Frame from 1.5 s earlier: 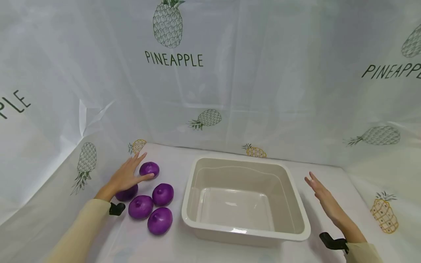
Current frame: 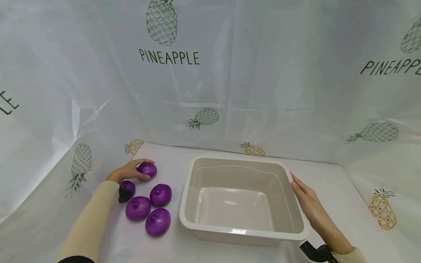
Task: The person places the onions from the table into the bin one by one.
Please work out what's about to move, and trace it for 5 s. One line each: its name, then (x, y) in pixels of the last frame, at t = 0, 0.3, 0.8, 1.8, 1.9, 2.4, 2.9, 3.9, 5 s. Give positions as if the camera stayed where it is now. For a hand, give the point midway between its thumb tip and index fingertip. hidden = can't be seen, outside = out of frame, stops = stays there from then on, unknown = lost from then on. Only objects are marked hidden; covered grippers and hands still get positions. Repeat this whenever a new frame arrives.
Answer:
purple onion: (147, 171) (146, 171) (146, 164) (189, 154) (195, 154) (230, 167) (249, 190) (265, 217) (265, 223)
left hand: (150, 172) (149, 172) (149, 167) (190, 157) (197, 158) (233, 172) (253, 198) (269, 229) (273, 227)

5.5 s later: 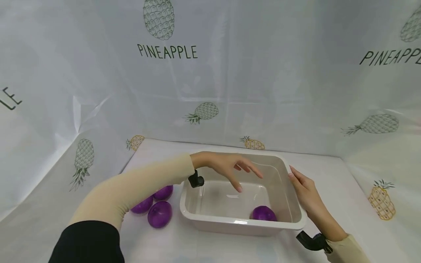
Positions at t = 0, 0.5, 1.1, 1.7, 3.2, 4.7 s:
purple onion: (126, 187) (126, 187) (126, 187) (126, 187) (126, 186) (168, 153)
left hand: (255, 187) (220, 162) (159, 156) (131, 170) (125, 187) (169, 153)

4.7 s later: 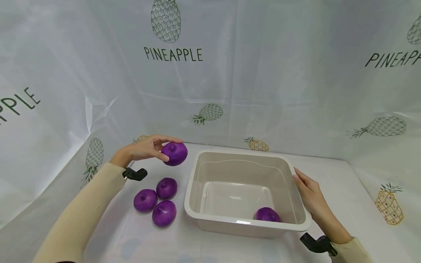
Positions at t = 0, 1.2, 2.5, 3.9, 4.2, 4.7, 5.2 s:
purple onion: (174, 153) (234, 173) (243, 212) stops
left hand: (174, 153) (237, 176) (244, 224) (243, 195) (233, 177) (201, 163) (164, 167)

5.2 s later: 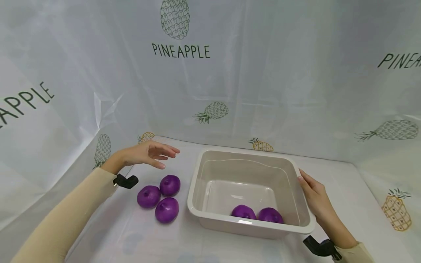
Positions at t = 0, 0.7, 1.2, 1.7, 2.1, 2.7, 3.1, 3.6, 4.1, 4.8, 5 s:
purple onion: (149, 197) (149, 197) (148, 196) (148, 195) (146, 195) (145, 187) (161, 166) (201, 163) (224, 175) (225, 196) (225, 201)
left hand: (168, 164) (146, 189) (146, 198) (148, 199) (146, 198) (143, 189) (160, 171) (200, 170) (225, 182) (226, 203) (226, 209)

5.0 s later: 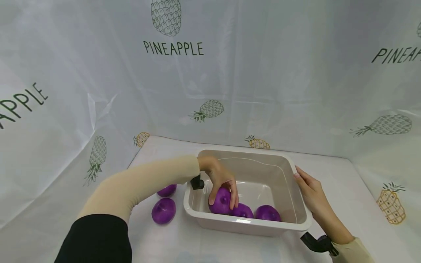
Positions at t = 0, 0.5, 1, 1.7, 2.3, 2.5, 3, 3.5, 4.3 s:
purple onion: (222, 202) (219, 206) (215, 207) (212, 208) stops
left hand: (223, 209) (220, 218) (218, 217) (215, 218) (218, 210) (221, 204) (219, 181) (194, 165) (165, 177)

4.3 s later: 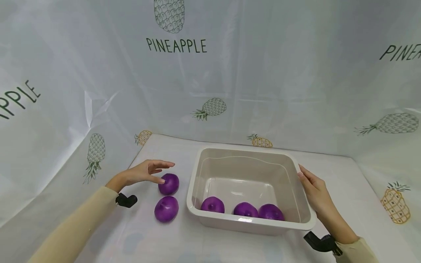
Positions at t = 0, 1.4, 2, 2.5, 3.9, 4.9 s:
purple onion: (168, 183) (168, 186) (168, 174) (176, 165) (249, 165) (273, 180)
left hand: (167, 176) (169, 187) (167, 173) (174, 162) (247, 161) (276, 179)

